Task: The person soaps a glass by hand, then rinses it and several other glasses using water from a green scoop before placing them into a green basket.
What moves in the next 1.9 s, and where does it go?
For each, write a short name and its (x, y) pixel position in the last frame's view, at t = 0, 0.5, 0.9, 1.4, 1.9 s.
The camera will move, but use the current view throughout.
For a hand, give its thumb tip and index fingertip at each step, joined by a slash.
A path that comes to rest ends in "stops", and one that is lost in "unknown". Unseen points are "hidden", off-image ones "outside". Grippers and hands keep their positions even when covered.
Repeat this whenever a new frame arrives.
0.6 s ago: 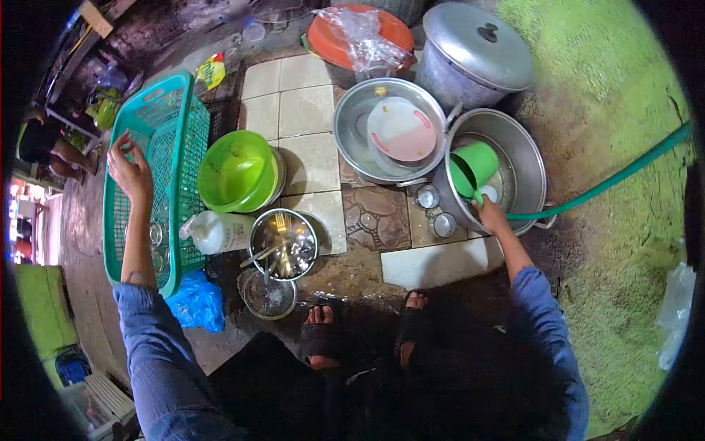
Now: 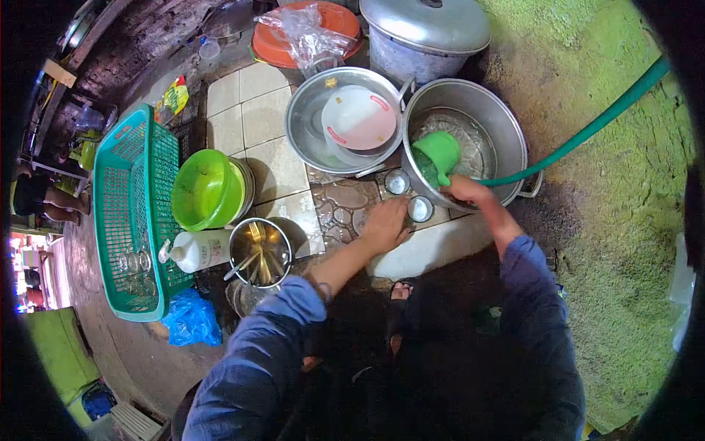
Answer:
green plastic water scoop: (436, 155) (460, 170) (456, 180) (455, 167) (444, 174)
clear drinking glass: (419, 209) (419, 216) (401, 223) (393, 220) (392, 221)
left hand: (407, 231)/(407, 199) (423, 233)/(413, 198) (407, 221)/(397, 214) (410, 235)/(397, 208) (401, 240)/(390, 205)
right hand: (440, 187)/(445, 185) (466, 218)/(472, 216) (457, 231)/(463, 225) (455, 225)/(463, 221) (450, 230)/(457, 228)

